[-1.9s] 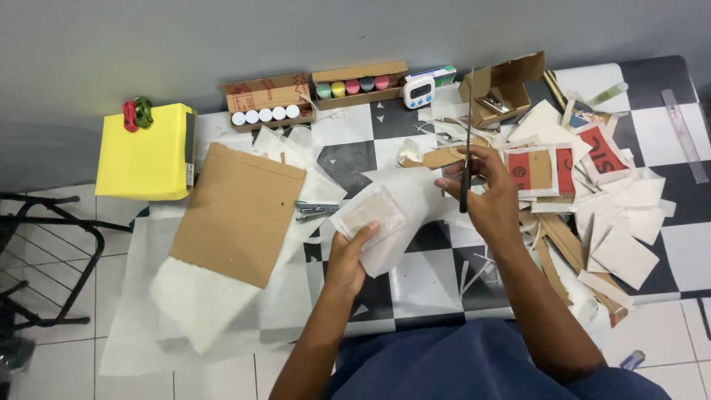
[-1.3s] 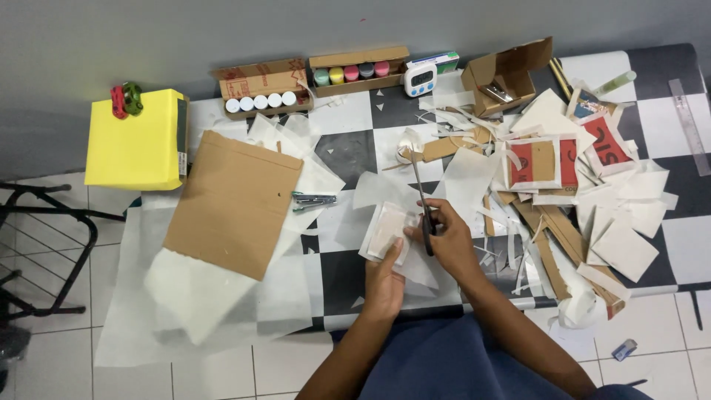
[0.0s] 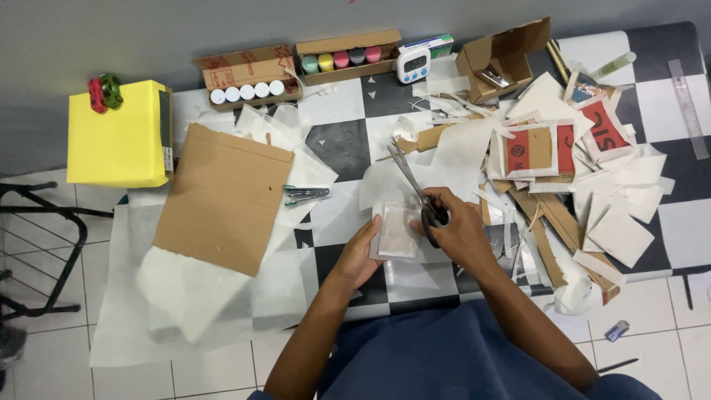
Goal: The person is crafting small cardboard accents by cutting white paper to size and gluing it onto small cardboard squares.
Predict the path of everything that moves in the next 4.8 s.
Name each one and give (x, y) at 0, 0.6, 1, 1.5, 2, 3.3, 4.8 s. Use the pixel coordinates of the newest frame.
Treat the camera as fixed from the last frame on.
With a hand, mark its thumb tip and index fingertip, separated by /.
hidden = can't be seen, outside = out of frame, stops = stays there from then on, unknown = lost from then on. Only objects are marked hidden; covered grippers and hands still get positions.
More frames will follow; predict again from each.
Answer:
black-handled scissors: (420, 193) (418, 194) (464, 244) (462, 276) (458, 281) (460, 276) (457, 261)
small cardboard square: (399, 230) (400, 230) (389, 223) (403, 220) (403, 225) (410, 233) (412, 236)
white paper sheet: (402, 216) (403, 216) (400, 208) (411, 206) (411, 211) (417, 219) (417, 222)
left hand: (378, 214)/(399, 212) (400, 229)/(400, 215) (387, 221)/(385, 209) (404, 220)/(394, 202) (403, 227)/(392, 209) (410, 232)/(401, 215) (414, 234)/(405, 221)
right hand: (412, 226)/(422, 197) (412, 222)/(421, 196) (457, 277)/(451, 254) (468, 304)/(445, 289) (464, 313)/(442, 290) (455, 303)/(448, 292) (451, 290)/(448, 273)

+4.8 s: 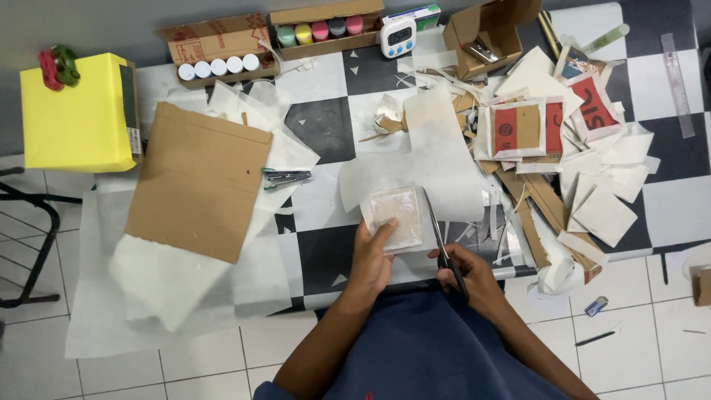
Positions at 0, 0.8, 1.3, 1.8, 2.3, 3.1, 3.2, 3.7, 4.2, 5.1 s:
black-handled scissors: (441, 244) (444, 235) (445, 231) (472, 228) (486, 223) (487, 221) (485, 220) (479, 219) (469, 219) (455, 220)
small cardboard square: (396, 220) (403, 228) (404, 228) (404, 239) (405, 245) (405, 245) (405, 246) (407, 248) (410, 252) (415, 258)
white paper sheet: (400, 206) (404, 214) (405, 214) (407, 225) (409, 233) (409, 235) (410, 236) (411, 240) (414, 244) (419, 252)
left hand: (397, 218)/(388, 205) (403, 226)/(396, 215) (404, 228)/(398, 216) (403, 237)/(400, 225) (400, 244)/(404, 225) (399, 245)/(403, 226) (400, 245)/(404, 228) (403, 247)/(406, 229) (405, 251)/(410, 235) (409, 256)/(413, 243)
right hand: (435, 274)/(432, 257) (436, 264)/(435, 245) (437, 260)/(437, 241) (477, 268)/(465, 242) (504, 260)/(479, 233) (508, 254)/(476, 223) (505, 253)/(471, 223) (499, 249)/(469, 220) (492, 249)/(460, 220) (474, 255)/(446, 220)

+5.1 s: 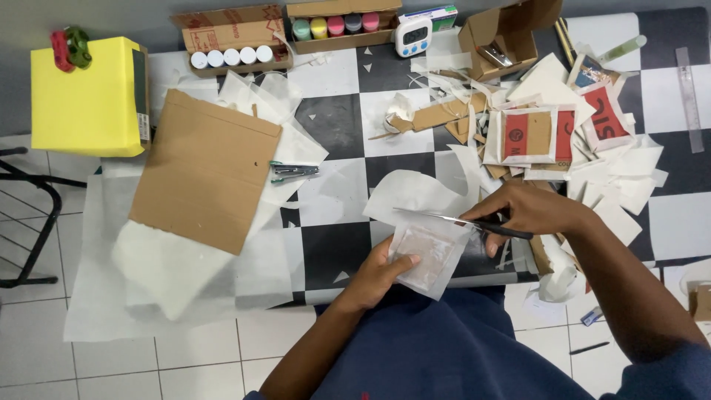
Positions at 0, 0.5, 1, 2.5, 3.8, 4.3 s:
black-handled scissors: (464, 222) (456, 225) (478, 240) (482, 232) (405, 184) (406, 176)
small cardboard square: (422, 259) (422, 263) (405, 287) (390, 288) (375, 208) (374, 204)
white paper sheet: (427, 252) (427, 259) (416, 285) (398, 286) (370, 201) (368, 197)
left hand: (416, 256)/(421, 243) (416, 263)/(422, 249) (401, 286)/(418, 270) (388, 288)/(407, 277) (372, 205)/(375, 195) (369, 201)/(369, 189)
right hand: (481, 258)/(455, 223) (476, 260)/(447, 223) (512, 256)/(463, 227) (507, 251)/(467, 231) (393, 212)/(401, 182) (398, 208)/(404, 177)

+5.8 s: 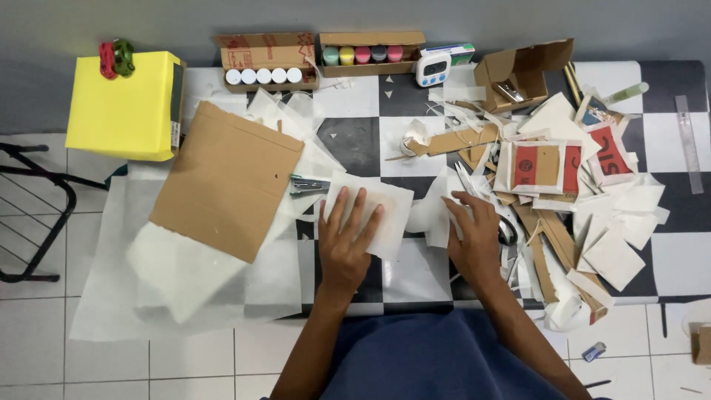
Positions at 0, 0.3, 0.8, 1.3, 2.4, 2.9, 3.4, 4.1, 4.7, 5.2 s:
small cardboard square: (368, 218) (389, 216) (391, 211) (328, 197) (400, 203) (415, 209) (416, 208) (413, 204) (389, 196) (429, 215)
white paper sheet: (369, 214) (390, 213) (399, 202) (412, 209) (457, 186) (478, 204) (465, 236) (477, 235) (428, 213) (424, 205)
left hand: (369, 220)/(384, 207) (389, 223)/(404, 211) (374, 223)/(371, 204) (321, 210)/(319, 201) (388, 224)/(401, 209) (412, 230)/(408, 211) (409, 218)/(409, 202) (431, 232)/(422, 212) (357, 205)/(365, 200) (387, 228)/(385, 211)
right hand: (453, 217)/(443, 198) (404, 229)/(412, 198) (418, 207)/(419, 197) (417, 249)/(418, 244) (488, 192)/(487, 181) (503, 211)/(508, 198) (478, 212)/(481, 210) (491, 202)/(480, 205) (428, 189)/(423, 175) (444, 217)/(449, 192)

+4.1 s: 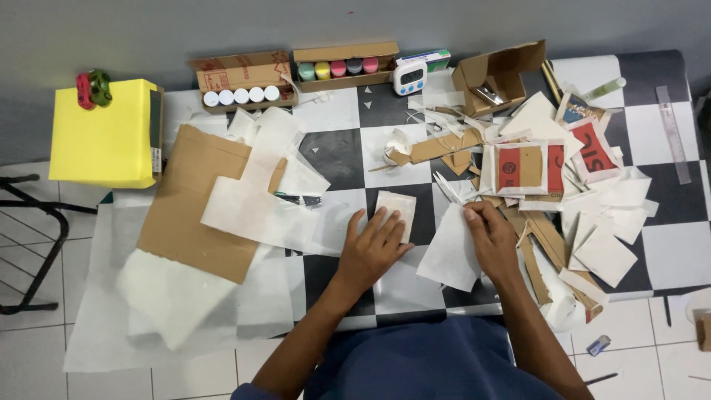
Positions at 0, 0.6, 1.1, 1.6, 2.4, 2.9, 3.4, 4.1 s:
small cardboard square: (394, 217) (370, 210) (413, 225) (407, 224) (416, 227) (397, 221) (388, 197) (391, 201)
white paper sheet: (452, 250) (399, 235) (390, 223) stops
small cardboard glue spreader: (398, 157) (398, 157) (398, 157) (398, 157) (398, 157) (398, 157) (396, 156) (404, 206)
left hand: (414, 244)/(404, 224) (338, 222)/(347, 215) (371, 242)/(367, 225) (380, 246)/(382, 228) (384, 244)/(383, 224) (388, 231)/(391, 224) (384, 212)/(388, 206) (383, 211)/(389, 205)
right hand: (473, 209)/(463, 212) (408, 201)/(402, 187) (428, 226)/(432, 200) (421, 221)/(425, 197) (433, 219)/(431, 202) (411, 244)/(402, 249) (405, 160)/(400, 158) (414, 199)/(405, 199)

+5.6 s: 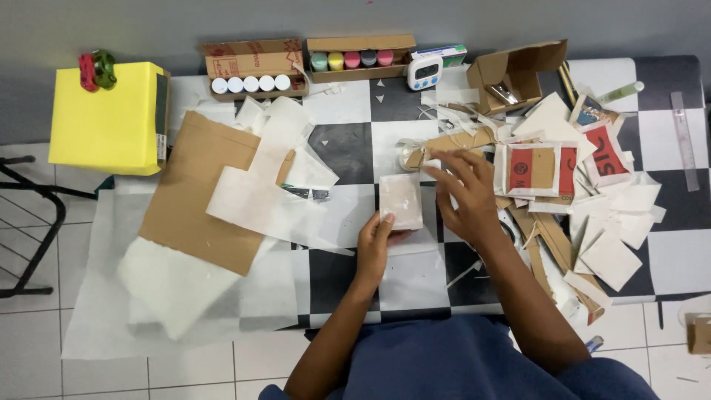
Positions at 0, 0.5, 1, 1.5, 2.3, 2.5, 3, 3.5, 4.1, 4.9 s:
small cardboard square: (401, 202) (413, 232) (408, 225) (408, 224) (407, 227) (406, 230) (405, 236) (421, 240) (415, 241) (407, 242)
white paper sheet: (413, 234) (413, 234) (413, 234) (414, 215) (418, 223) (416, 226) (420, 228) (449, 242) (487, 318) (424, 255)
left hand: (392, 213)/(398, 204) (405, 246)/(388, 228) (399, 244)/(395, 231) (396, 243)/(400, 226) (389, 214)/(385, 186) (388, 216)/(385, 189) (400, 226)/(391, 188) (419, 241)/(415, 225) (415, 269)/(415, 282) (398, 242)/(385, 228)
right hand: (438, 178)/(422, 168) (429, 240)/(435, 221) (422, 232)/(430, 219) (423, 231)/(423, 212) (410, 237)/(411, 202) (410, 237)/(410, 201) (418, 225)/(421, 198) (423, 244)/(426, 236) (438, 284)/(436, 275) (416, 240)/(435, 203)

